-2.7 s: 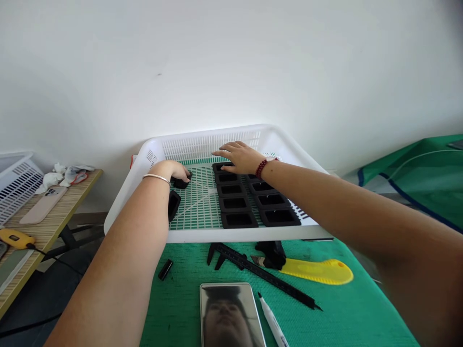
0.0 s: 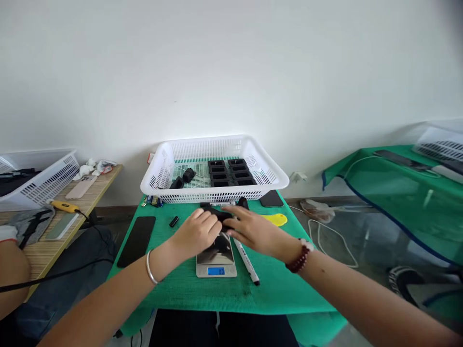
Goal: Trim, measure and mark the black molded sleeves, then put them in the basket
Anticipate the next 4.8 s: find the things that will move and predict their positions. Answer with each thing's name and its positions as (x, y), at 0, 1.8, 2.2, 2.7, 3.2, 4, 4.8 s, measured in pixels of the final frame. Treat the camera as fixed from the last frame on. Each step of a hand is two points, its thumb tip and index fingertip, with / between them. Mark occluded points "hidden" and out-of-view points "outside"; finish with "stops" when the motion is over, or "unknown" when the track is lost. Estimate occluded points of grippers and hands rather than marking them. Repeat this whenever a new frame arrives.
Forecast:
black rectangular flanged sleeve: (223, 220) (213, 237) (213, 237) (213, 237) (213, 237) (213, 237) (210, 231)
right hand: (227, 232)/(223, 226) (250, 200)/(248, 209) (250, 201)/(248, 209) (250, 200)/(247, 208) (241, 206)/(241, 214) (247, 200)/(247, 210) (250, 214)/(258, 216)

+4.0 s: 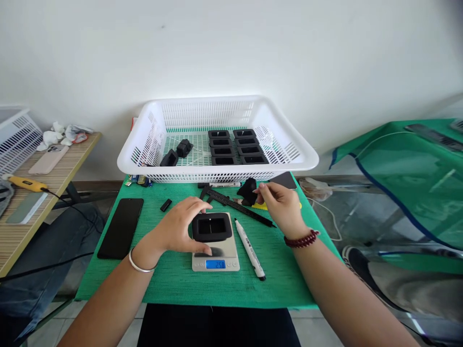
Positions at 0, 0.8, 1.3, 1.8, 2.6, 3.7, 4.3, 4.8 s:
black rectangular flanged sleeve: (212, 227) (208, 219) (186, 191) (175, 202) (187, 198) (195, 205) stops
yellow utility knife: (266, 205) (266, 205) (269, 203) (259, 199) (254, 207) (242, 211) (240, 219) (239, 222)
left hand: (214, 256)/(214, 209) (207, 229)/(205, 192) (185, 194)/(179, 179) (163, 184)/(181, 187) (187, 199)/(180, 188) (190, 203)/(189, 193) (188, 198)/(193, 195) (184, 194)/(191, 193)
right hand: (259, 184)/(256, 194) (257, 199)/(267, 201) (262, 205)/(262, 199) (249, 203)/(253, 205) (244, 206)/(240, 202) (235, 212)/(231, 210) (234, 220)/(227, 216) (233, 224)/(230, 217)

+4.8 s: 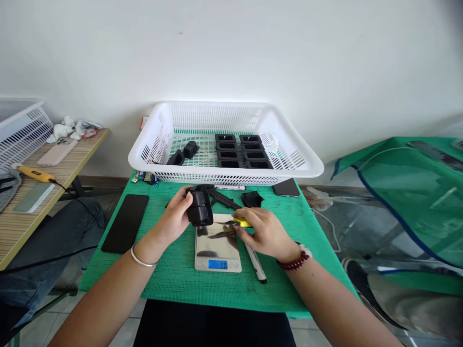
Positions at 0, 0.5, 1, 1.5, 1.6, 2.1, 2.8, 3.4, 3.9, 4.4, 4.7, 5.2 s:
black rectangular flanged sleeve: (200, 207) (195, 201) (196, 204) (195, 213) (197, 218) (197, 216) (188, 204) (188, 205) (188, 204) (187, 202) stops
yellow utility knife: (244, 224) (247, 210) (237, 213) (233, 226) (238, 216) (241, 216) (234, 220) (228, 225) (233, 222) (236, 217) stops
left hand: (193, 192)/(199, 192) (184, 187)/(192, 189) (185, 187)/(193, 189) (191, 188)/(198, 195) (194, 189)/(201, 196) (194, 191)/(200, 196) (178, 184)/(185, 190) (177, 185)/(184, 192) (173, 184)/(183, 193) (180, 187)/(182, 190) (176, 186)/(180, 188) (174, 185)/(182, 186)
right hand: (238, 225)/(235, 218) (245, 214)/(235, 205) (237, 220)/(227, 202) (234, 228)/(227, 218) (237, 221)/(231, 212) (238, 222)/(232, 210) (232, 226)/(227, 215) (230, 227)/(226, 217) (235, 223)/(231, 212) (236, 221)/(231, 211) stops

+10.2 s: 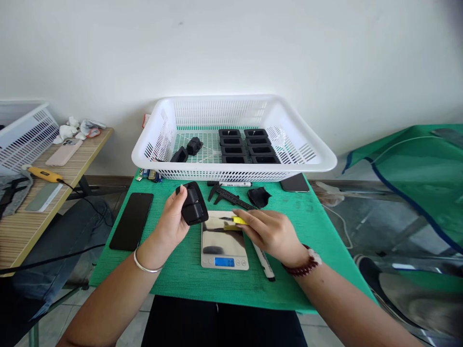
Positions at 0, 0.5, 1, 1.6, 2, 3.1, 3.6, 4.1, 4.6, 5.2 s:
black rectangular flanged sleeve: (193, 203) (195, 206) (195, 206) (197, 210) (196, 211) (199, 211) (198, 206) (198, 199) (194, 198) (192, 198)
yellow utility knife: (239, 221) (241, 216) (237, 226) (243, 216) (237, 229) (242, 224) (240, 225) (246, 219) (248, 217) (250, 216)
left hand: (183, 184)/(189, 192) (189, 187)/(192, 194) (188, 186)/(192, 195) (194, 188)/(198, 198) (192, 187)/(197, 201) (196, 190)/(200, 199) (195, 189)/(200, 194) (190, 186)/(198, 185) (193, 190)/(197, 184) (193, 189)/(196, 185)
right hand: (241, 222)/(235, 211) (243, 220)/(236, 209) (238, 228)/(232, 217) (244, 220)/(237, 209) (239, 232)/(233, 220) (242, 225)/(235, 213) (240, 225)/(235, 214) (241, 222)/(238, 211) (242, 219)/(240, 211) (243, 217)/(241, 210)

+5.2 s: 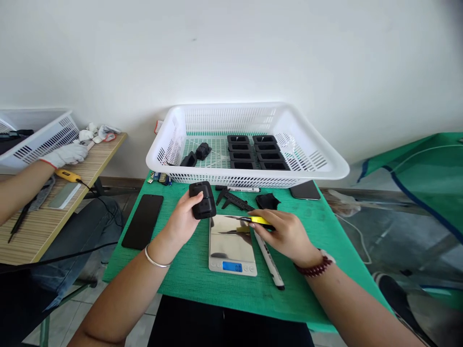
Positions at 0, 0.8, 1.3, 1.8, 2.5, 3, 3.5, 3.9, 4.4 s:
black rectangular flanged sleeve: (203, 200) (200, 197) (197, 198) (199, 198) (199, 194) (202, 196) (203, 198) (207, 202) (211, 207)
yellow utility knife: (259, 221) (263, 214) (263, 214) (262, 213) (267, 215) (248, 217) (250, 216) (254, 214) (258, 212)
left hand: (204, 192)/(206, 188) (202, 192)/(203, 186) (196, 188)/(197, 187) (201, 190)/(201, 187) (194, 186)/(197, 182) (195, 186)/(200, 186) (197, 187)/(201, 189) (201, 191)/(204, 194) (208, 197)/(214, 197)
right hand: (253, 222)/(250, 215) (257, 216)/(254, 209) (257, 216)/(254, 210) (258, 216)/(252, 209) (253, 216)/(267, 213) (239, 217)/(250, 216) (239, 216)/(250, 215) (243, 212)/(253, 211) (246, 211)/(253, 209)

